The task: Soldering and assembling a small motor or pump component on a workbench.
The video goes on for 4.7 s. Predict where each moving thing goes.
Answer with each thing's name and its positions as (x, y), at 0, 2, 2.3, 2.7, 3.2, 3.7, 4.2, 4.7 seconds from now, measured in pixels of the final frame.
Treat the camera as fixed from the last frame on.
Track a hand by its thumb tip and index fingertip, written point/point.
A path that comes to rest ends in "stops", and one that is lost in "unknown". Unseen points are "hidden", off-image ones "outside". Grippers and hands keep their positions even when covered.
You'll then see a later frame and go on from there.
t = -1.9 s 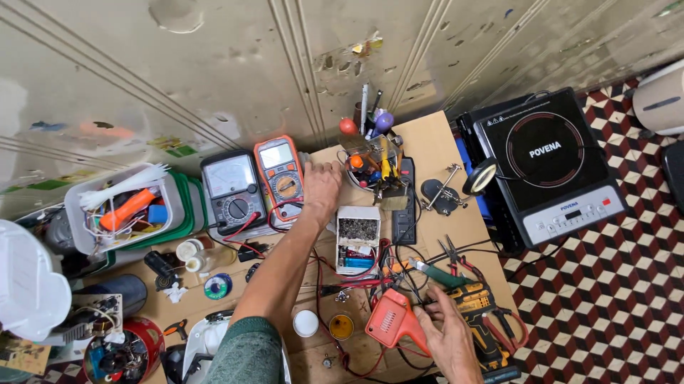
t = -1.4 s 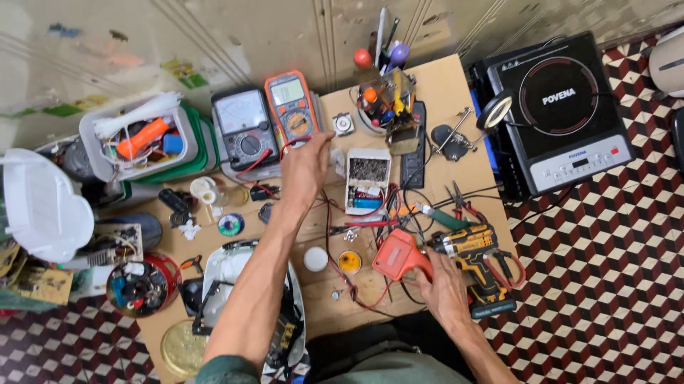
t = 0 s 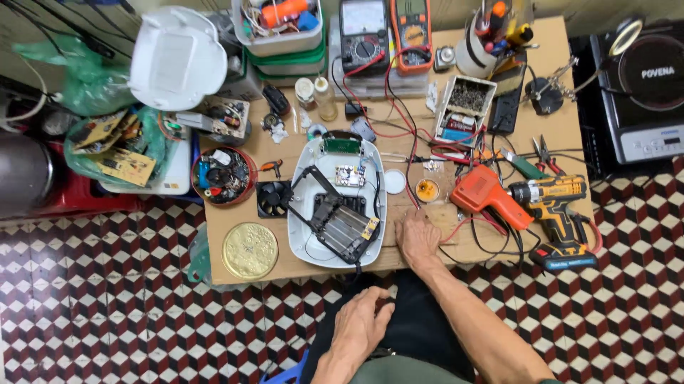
small round silver potentiometer: hidden (439, 257) (429, 233) (408, 218) (422, 249) (400, 273) (386, 245) (434, 176)
right hand: (395, 223)/(411, 218) (455, 269)/(455, 260) (447, 256)/(446, 251) (424, 233)/(426, 230) (440, 276)/(435, 273) (418, 303)/(412, 293) (402, 262)/(398, 256) (448, 185)/(446, 184)

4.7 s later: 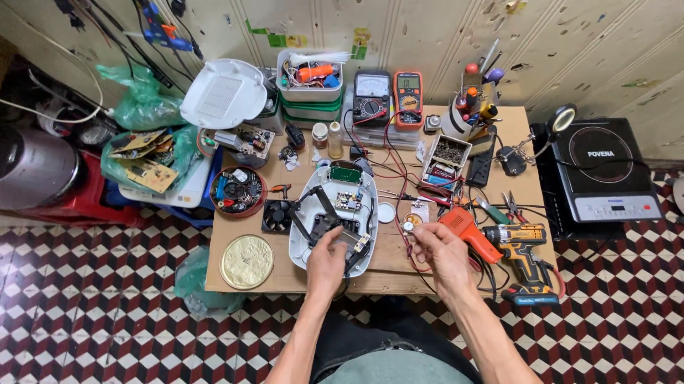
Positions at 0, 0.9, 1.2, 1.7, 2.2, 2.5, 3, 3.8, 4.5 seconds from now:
small round silver potentiometer: (408, 226) (379, 232) (382, 239) (369, 253) stops
left hand: (341, 239)/(343, 230) (359, 247)/(361, 244) (353, 246)/(361, 244) (355, 253)/(360, 248) (356, 256)/(361, 250) stops
right hand: (418, 232)/(416, 232) (392, 239)/(390, 239) (388, 247)/(387, 245) (377, 258)/(376, 257) (373, 253)/(371, 254) (371, 255)/(369, 255) (369, 257)/(367, 257) (369, 260)/(367, 259) (369, 263)/(368, 262)

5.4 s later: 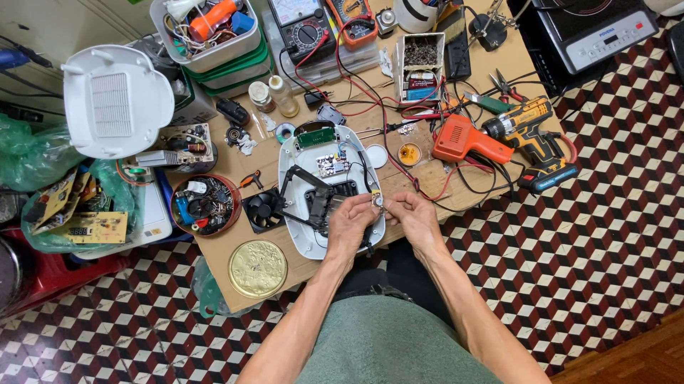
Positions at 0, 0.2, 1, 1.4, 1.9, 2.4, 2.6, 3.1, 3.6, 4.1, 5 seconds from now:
right hand: (387, 203)/(387, 203) (384, 205)/(384, 203) (387, 197)/(384, 195) (386, 197)/(384, 195) (382, 199)/(384, 194) (382, 205)/(382, 197) (387, 202)/(383, 200) (385, 204)/(381, 201) (385, 204)/(382, 202) (389, 194)/(383, 194) (381, 210)/(375, 194)

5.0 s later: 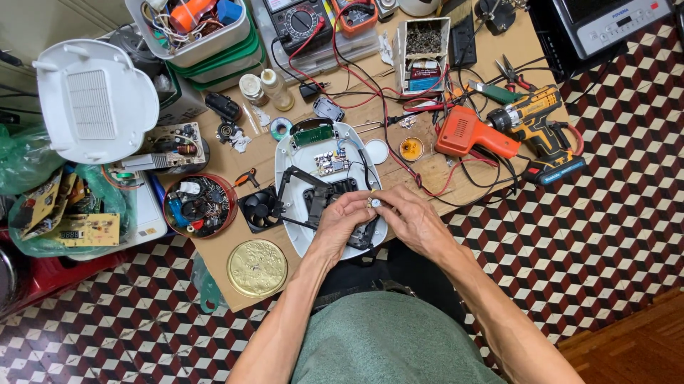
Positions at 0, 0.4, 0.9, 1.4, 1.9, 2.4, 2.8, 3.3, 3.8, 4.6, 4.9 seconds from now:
small round silver potentiometer: (375, 203) (374, 203) (375, 200) (378, 201) (378, 199) (375, 197) (372, 198) (359, 193) stops
small yellow circuit board: (372, 202) (374, 198) (375, 196) (378, 196) (377, 194) (374, 195) (371, 198) (359, 195) stops
left hand: (371, 211)/(370, 195) (370, 211)/(371, 194) (371, 211)/(372, 194) (373, 210)/(372, 194) (372, 203)/(372, 194) (369, 198)/(370, 192) (364, 196)/(370, 190) (352, 190)/(360, 185) stops
right hand: (381, 209)/(375, 192) (385, 208)/(386, 194) (378, 206)/(380, 202) (384, 206)/(381, 201) (382, 206)/(381, 203) (378, 205)/(377, 201) (384, 202)/(381, 198) (388, 199)/(383, 194) (386, 201)/(382, 197) (373, 192)/(363, 189) (371, 192)/(363, 190)

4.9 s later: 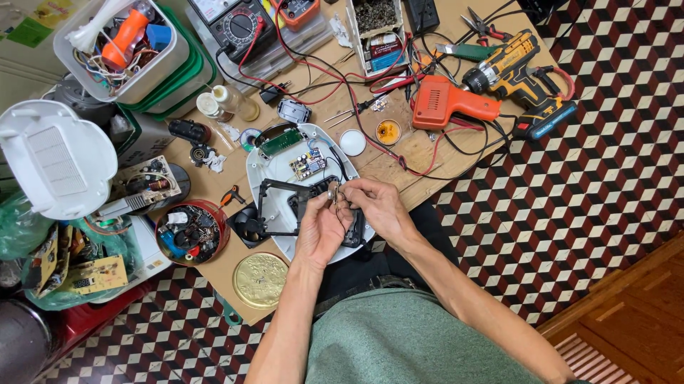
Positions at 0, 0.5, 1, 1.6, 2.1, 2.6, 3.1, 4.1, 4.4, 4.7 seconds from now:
small round silver potentiometer: (332, 194) (345, 195) (355, 194) (360, 190) (362, 191) (362, 192) (362, 190) stops
small yellow circuit board: (335, 196) (345, 195) (356, 189) stops
left hand: (326, 195)/(334, 186) (334, 195)/(336, 183) (354, 197)/(349, 182) (355, 190)/(358, 183) stops
right hand: (348, 191)/(341, 190) (357, 188)/(348, 188) (364, 199)/(364, 197) (370, 192)/(369, 192) (371, 191)/(372, 192) (370, 193)/(372, 194) (370, 192)/(371, 193) (370, 191)/(369, 192) (374, 190)/(372, 190) (376, 186)/(373, 188)

